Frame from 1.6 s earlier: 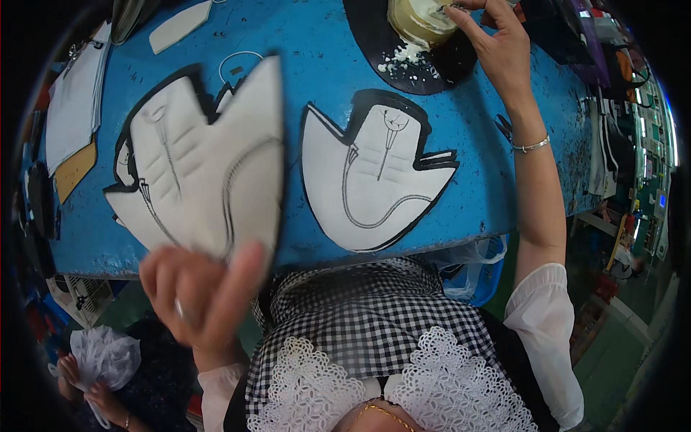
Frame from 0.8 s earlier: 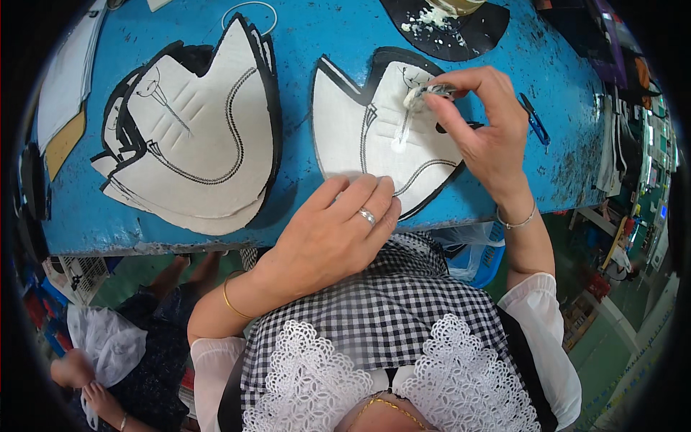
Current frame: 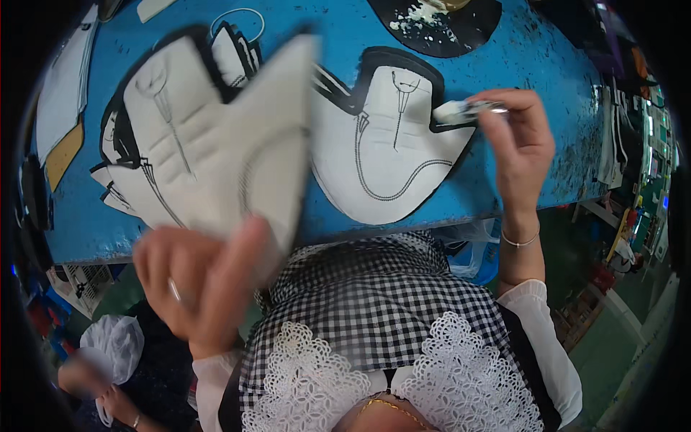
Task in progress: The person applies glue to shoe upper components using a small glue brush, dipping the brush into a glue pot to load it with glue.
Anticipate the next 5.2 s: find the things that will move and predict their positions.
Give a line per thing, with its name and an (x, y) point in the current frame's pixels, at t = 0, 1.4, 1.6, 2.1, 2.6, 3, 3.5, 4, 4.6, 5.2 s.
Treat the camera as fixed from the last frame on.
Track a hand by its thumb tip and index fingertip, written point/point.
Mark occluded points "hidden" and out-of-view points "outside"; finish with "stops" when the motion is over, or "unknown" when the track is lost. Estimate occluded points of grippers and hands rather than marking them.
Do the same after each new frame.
small glue brush: (471, 109) outside outside (399, 127) (427, 130) (465, 99) (414, 88) (454, 72) (478, 26) (478, 26)
white shoe upper: (221, 151) (172, 155) hidden hidden hidden hidden hidden hidden hidden hidden
white shoe upper: (391, 146) (370, 194) (197, 145) (196, 136) (196, 136) (196, 136) (196, 136) (196, 136) hidden hidden
white shoe upper: hidden (373, 139) (373, 139) (373, 139) (373, 139) (202, 176) (181, 138) (181, 138) (181, 138) hidden
white shoe upper: hidden hidden hidden hidden hidden (379, 139) (379, 139) (379, 139) (215, 141) hidden
stack of shoe uppers: (124, 173) (124, 173) (124, 173) (124, 173) (124, 173) (124, 173) (124, 173) (124, 173) (124, 173) (136, 214)
left hand: (269, 237)/(270, 219) (356, 283)/(391, 279) (223, 237)/(225, 227) (350, 231)/(363, 204) (365, 216)/(385, 192) (278, 276)/(282, 276) (355, 223)/(370, 198) (350, 217)/(369, 193) (263, 237)/(267, 227) (133, 223)/(132, 191)
right hand: (478, 112)/(485, 101) outside outside (404, 130)/(418, 114) (435, 136)/(448, 120) (480, 105)/(487, 94) (407, 99)/(425, 87) (466, 78)/(468, 62) (469, 65)/(466, 44) (182, 156)/(197, 84)

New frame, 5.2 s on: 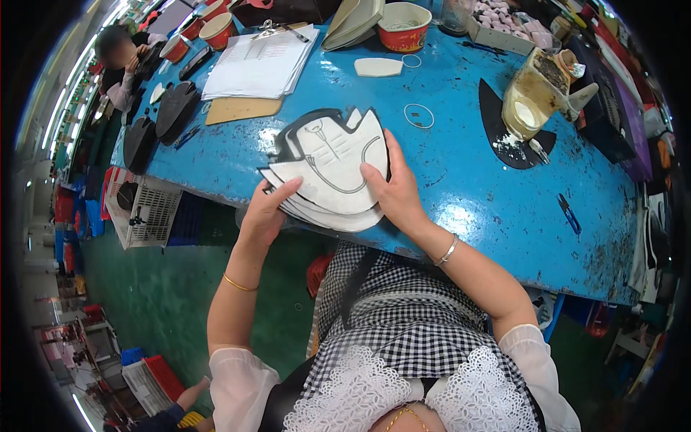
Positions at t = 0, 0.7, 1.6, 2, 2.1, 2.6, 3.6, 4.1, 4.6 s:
stack of shoe uppers: (329, 171) (331, 161) (565, 207) (604, 216) (603, 215) (603, 224) stops
clear plastic bag: (542, 308) (542, 308) (542, 308) (542, 308) (542, 308) (542, 308) (542, 308) (542, 308) (523, 330)
left hand: (298, 182)/(301, 167) (336, 197)/(314, 172) (507, 263)/(518, 233) (382, 99)/(385, 83) (371, 82)/(373, 65) (365, 68)/(366, 60) (218, 86)/(217, 67) (418, 257)/(443, 257) (498, 318)/(511, 300)
right hand: (364, 166)/(385, 133) (369, 162)/(381, 133) (588, 239)/(582, 223) (614, 230)/(608, 223) (614, 237)/(615, 234) (519, 246)/(523, 230) (509, 246)/(514, 239) (557, 344)/(547, 345) (477, 306)/(486, 295)

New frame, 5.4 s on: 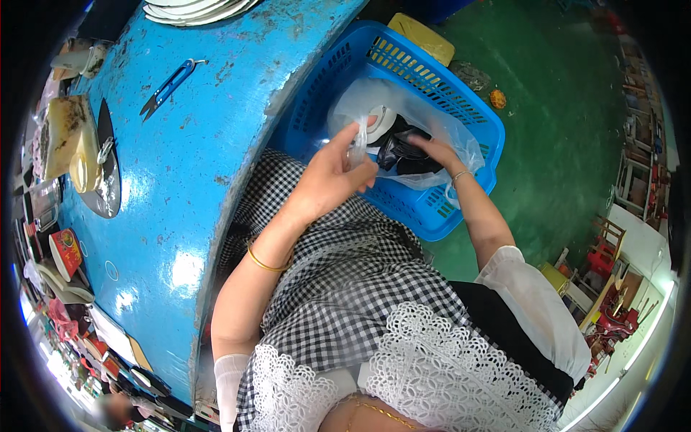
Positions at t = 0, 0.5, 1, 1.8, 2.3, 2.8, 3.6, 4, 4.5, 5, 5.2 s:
small glue brush: (106, 150) (106, 150) (106, 150) (106, 150) (106, 150) (106, 150) (106, 150) (106, 150) (83, 141) (75, 158) (69, 168)
clear plastic bag: (402, 135) (406, 134) (407, 133) (353, 172) stops
stack of shoe uppers: hidden hidden hidden (298, 187) (197, 277) (204, 306) (185, 333) (156, 290) (164, 250) stops
white rubber band: hidden hidden hidden (299, 218) (202, 344) (212, 354) (111, 278) stops
left hand: (374, 167)/(373, 119) (374, 172)/(371, 125) (370, 171)/(364, 133) (292, 288)/(270, 211) (193, 319)/(191, 276) (201, 340)/(194, 303) (190, 361)/(178, 331) (157, 327)/(149, 292) (165, 286)/(163, 268) (186, 311)/(153, 304) (209, 307)/(176, 292)
right hand: (414, 138)/(425, 117) (426, 145)/(432, 107) (436, 124)/(443, 97) (363, 235)/(341, 148) (233, 345)/(206, 357) (229, 359)/(236, 354) (90, 232)/(85, 225) (125, 98)/(127, 83) (91, 128)/(92, 121) (79, 150)/(76, 143) (74, 157)/(70, 149)

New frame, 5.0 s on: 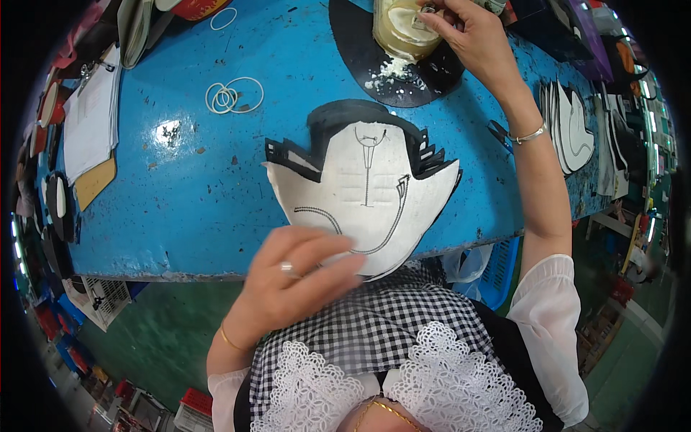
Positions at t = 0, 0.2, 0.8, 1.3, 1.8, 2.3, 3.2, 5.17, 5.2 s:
small glue brush: (425, 13) (431, 13) (390, 190) (381, 197) (457, 138) (485, 327) (404, 285) (400, 210) (403, 200)
white shoe upper: (364, 200) (364, 200) (364, 200) (364, 200) (326, 240) (361, 201) (113, 260) (161, 254) (161, 254)
white shoe upper: hidden hidden hidden hidden hidden hidden (327, 219) (367, 222) (367, 222)
left hand: (342, 270)/(347, 241) (362, 284)/(377, 255) (365, 279)/(373, 251) (360, 275)/(372, 250) (297, 306)/(302, 295) (369, 256)/(375, 239) (106, 268)/(103, 266) (366, 278)/(382, 260) (366, 278)/(382, 260)
right hand: (426, 15)/(430, 5) (434, 15)/(436, 3) (397, 190)/(396, 168) (386, 202)/(382, 182) (476, 138)/(471, 110) (523, 306)/(505, 282) (426, 278)/(405, 261) (398, 221)/(405, 205) (403, 210)/(411, 192)

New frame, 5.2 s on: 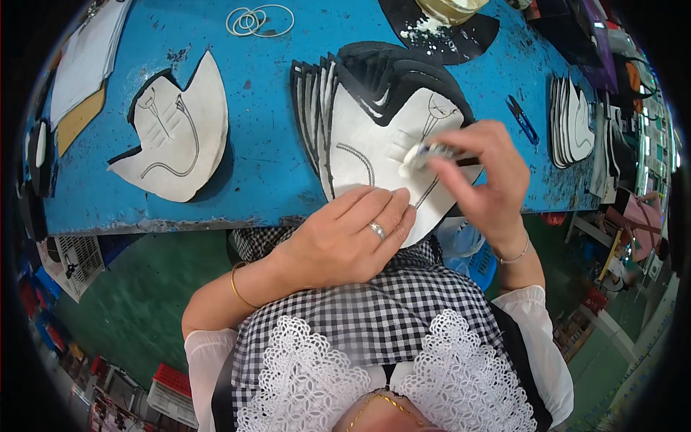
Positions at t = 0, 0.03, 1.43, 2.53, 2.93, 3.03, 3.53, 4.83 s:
small glue brush: (430, 154) (434, 144) (436, 108) (496, 21) (431, 107) (439, 90) (513, 101) outside
white shoe upper: hidden hidden hidden (395, 137) (395, 137) (395, 137) (375, 167) (208, 118)
white shoe upper: hidden hidden hidden hidden hidden hidden (413, 77) (387, 150)
left hand: (382, 230)/(402, 210) (382, 230)/(402, 210) (385, 240)/(403, 217) (313, 219)/(319, 182) (373, 231)/(389, 200) (375, 231)/(388, 201) (370, 239)/(398, 217) (374, 239)/(406, 216)
right hand: (426, 167)/(439, 146) (431, 156)/(446, 135) (432, 121)/(442, 104) (498, 28)/(498, 18) (430, 117)/(438, 99) (437, 103)/(447, 85) (522, 106)/(528, 85) outside

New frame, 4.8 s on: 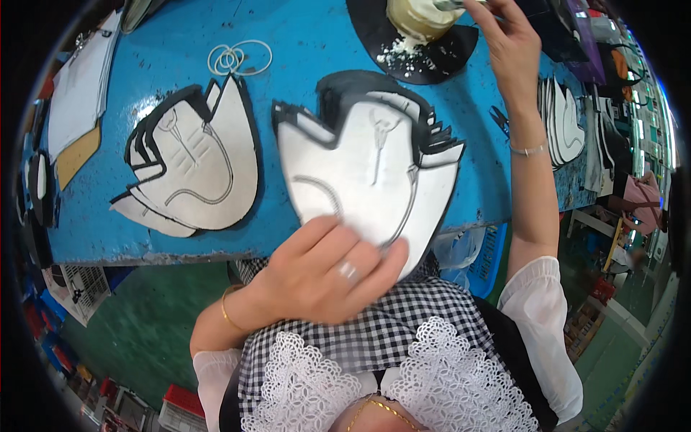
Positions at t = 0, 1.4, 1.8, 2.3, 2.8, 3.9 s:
small glue brush: (453, 4) (463, 135) (433, 156) (406, 151) (482, 133) (476, 45)
white shoe upper: (369, 184) (202, 161) hidden hidden hidden hidden
white shoe upper: hidden (370, 182) (198, 161) (198, 161) (198, 161) hidden
white shoe upper: hidden hidden (370, 180) (370, 180) (314, 208) (199, 157)
white shoe upper: hidden hidden hidden hidden (391, 130) (370, 172)
left hand: (363, 267)/(391, 245) (368, 252)/(387, 233) (264, 234)/(269, 206) (356, 263)/(368, 239) (317, 271)/(337, 262) (368, 246)/(388, 227)
right hand: (469, 9)/(470, 2) (467, 144)/(476, 120) (437, 160)/(441, 141) (407, 162)/(415, 148) (484, 138)/(494, 121) (483, 53)/(484, 37)

